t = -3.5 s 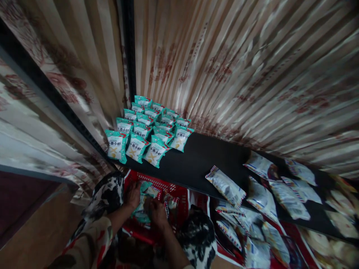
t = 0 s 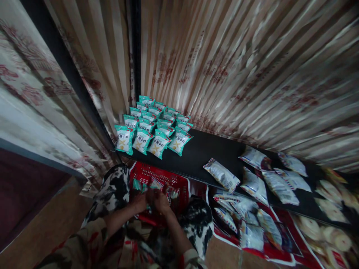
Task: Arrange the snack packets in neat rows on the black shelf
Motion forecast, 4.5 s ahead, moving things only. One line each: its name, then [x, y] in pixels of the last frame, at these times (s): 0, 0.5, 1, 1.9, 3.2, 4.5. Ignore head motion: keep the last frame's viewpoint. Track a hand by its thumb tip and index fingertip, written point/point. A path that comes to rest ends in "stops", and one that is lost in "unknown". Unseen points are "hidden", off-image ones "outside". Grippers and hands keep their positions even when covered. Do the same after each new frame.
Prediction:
teal snack packet: hidden [150, 198] [159, 188] [216, 149] hidden [188, 114]
right hand: [153, 192]/[152, 192] [152, 196]/[150, 196] [166, 192]/[171, 178] [213, 158]/[207, 157] unknown

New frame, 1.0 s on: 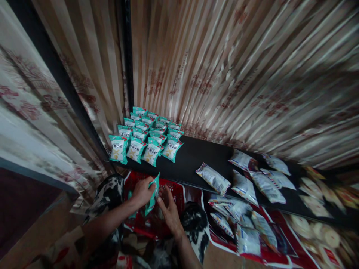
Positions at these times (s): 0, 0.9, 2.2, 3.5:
teal snack packet: [152, 194] [201, 153] hidden [177, 122]
left hand: [153, 184]/[154, 187] [188, 174]/[196, 162] [176, 161]/[181, 153] [172, 175]/[177, 172]
right hand: [160, 199]/[164, 185] [202, 162]/[197, 162] unknown

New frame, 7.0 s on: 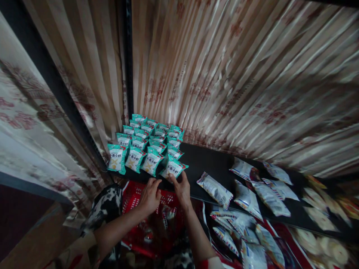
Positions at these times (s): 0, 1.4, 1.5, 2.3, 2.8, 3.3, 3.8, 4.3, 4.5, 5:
left hand: [157, 191]/[162, 181] [163, 183]/[171, 179] [164, 183]/[171, 180] [164, 185]/[171, 178] [165, 185]/[172, 178] [163, 184]/[171, 179] [149, 192]/[156, 181] [148, 192]/[156, 182] [147, 196]/[154, 186] [145, 226]/[150, 225]
right hand: [172, 174]/[176, 169] [190, 160]/[179, 156] [189, 160]/[178, 157] [186, 154]/[178, 151] [186, 147]/[180, 145] [190, 167]/[184, 162] [183, 193]/[176, 187] [183, 204]/[175, 196] [177, 191]/[172, 183] [172, 205]/[168, 198]

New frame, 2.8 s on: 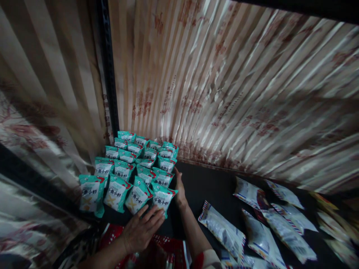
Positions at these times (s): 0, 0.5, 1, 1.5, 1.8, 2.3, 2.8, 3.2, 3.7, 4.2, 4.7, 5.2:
left hand: [155, 231]/[165, 220] [154, 230]/[164, 221] [133, 248]/[143, 228] [132, 248]/[143, 229] [129, 257]/[140, 237] outside outside outside outside outside outside outside
right hand: [181, 173]/[173, 167] [187, 201]/[180, 191] [181, 253]/[171, 235] outside/[170, 254] [171, 249]/[165, 229] outside/[161, 252] outside outside unknown

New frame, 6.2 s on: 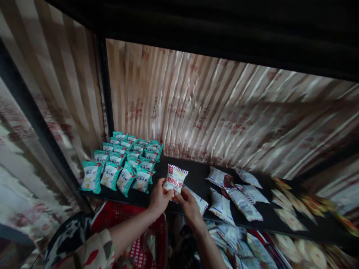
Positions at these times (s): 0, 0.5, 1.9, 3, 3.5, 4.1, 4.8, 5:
white and red striped snack packet: [175, 181] [170, 158] [164, 151] stops
white and red striped snack packet: [197, 202] [197, 202] [197, 202] [179, 193] [174, 182] [168, 162] stops
left hand: [169, 191]/[166, 180] [166, 170]/[165, 163] [172, 184]/[173, 178] [172, 192]/[174, 187] [168, 191]/[170, 178] [164, 178]/[165, 166] [163, 178]/[163, 166] [163, 182]/[164, 171]
right hand: [175, 192]/[173, 187] [171, 166]/[170, 165] [180, 172]/[179, 170] [180, 195]/[179, 188] [177, 185]/[174, 182] [169, 166]/[170, 163] [166, 166]/[167, 162] [168, 167]/[172, 165]

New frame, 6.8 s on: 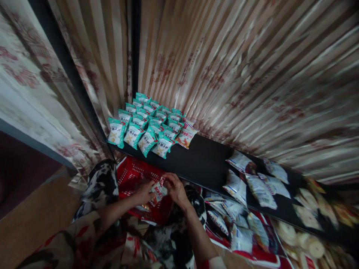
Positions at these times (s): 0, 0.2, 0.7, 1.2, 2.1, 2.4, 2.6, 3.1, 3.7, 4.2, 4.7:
white and red striped snack packet: [159, 191] [158, 187] [170, 181] [189, 165] [186, 141] stops
white and red striped snack packet: [143, 208] [143, 208] [143, 208] [143, 208] [143, 208] [143, 208] [143, 208] [141, 206] [154, 190] [169, 187] [188, 164]
left hand: [154, 195]/[157, 189] [155, 189]/[156, 183] [163, 182]/[164, 176] [178, 174]/[180, 163] [182, 159]/[183, 150] [182, 160]/[184, 152] [170, 174]/[177, 172] [137, 206]/[142, 201] [146, 192]/[151, 191] [157, 197]/[164, 196] [173, 187]/[185, 176]
right hand: [168, 183]/[163, 178] [171, 179]/[173, 172] [177, 184]/[179, 175] [191, 171]/[194, 163] [188, 147]/[192, 141] [189, 148]/[194, 144] [185, 165]/[184, 161] [144, 196]/[144, 198] [161, 198]/[162, 191] [177, 193]/[174, 184] [190, 171]/[191, 165]

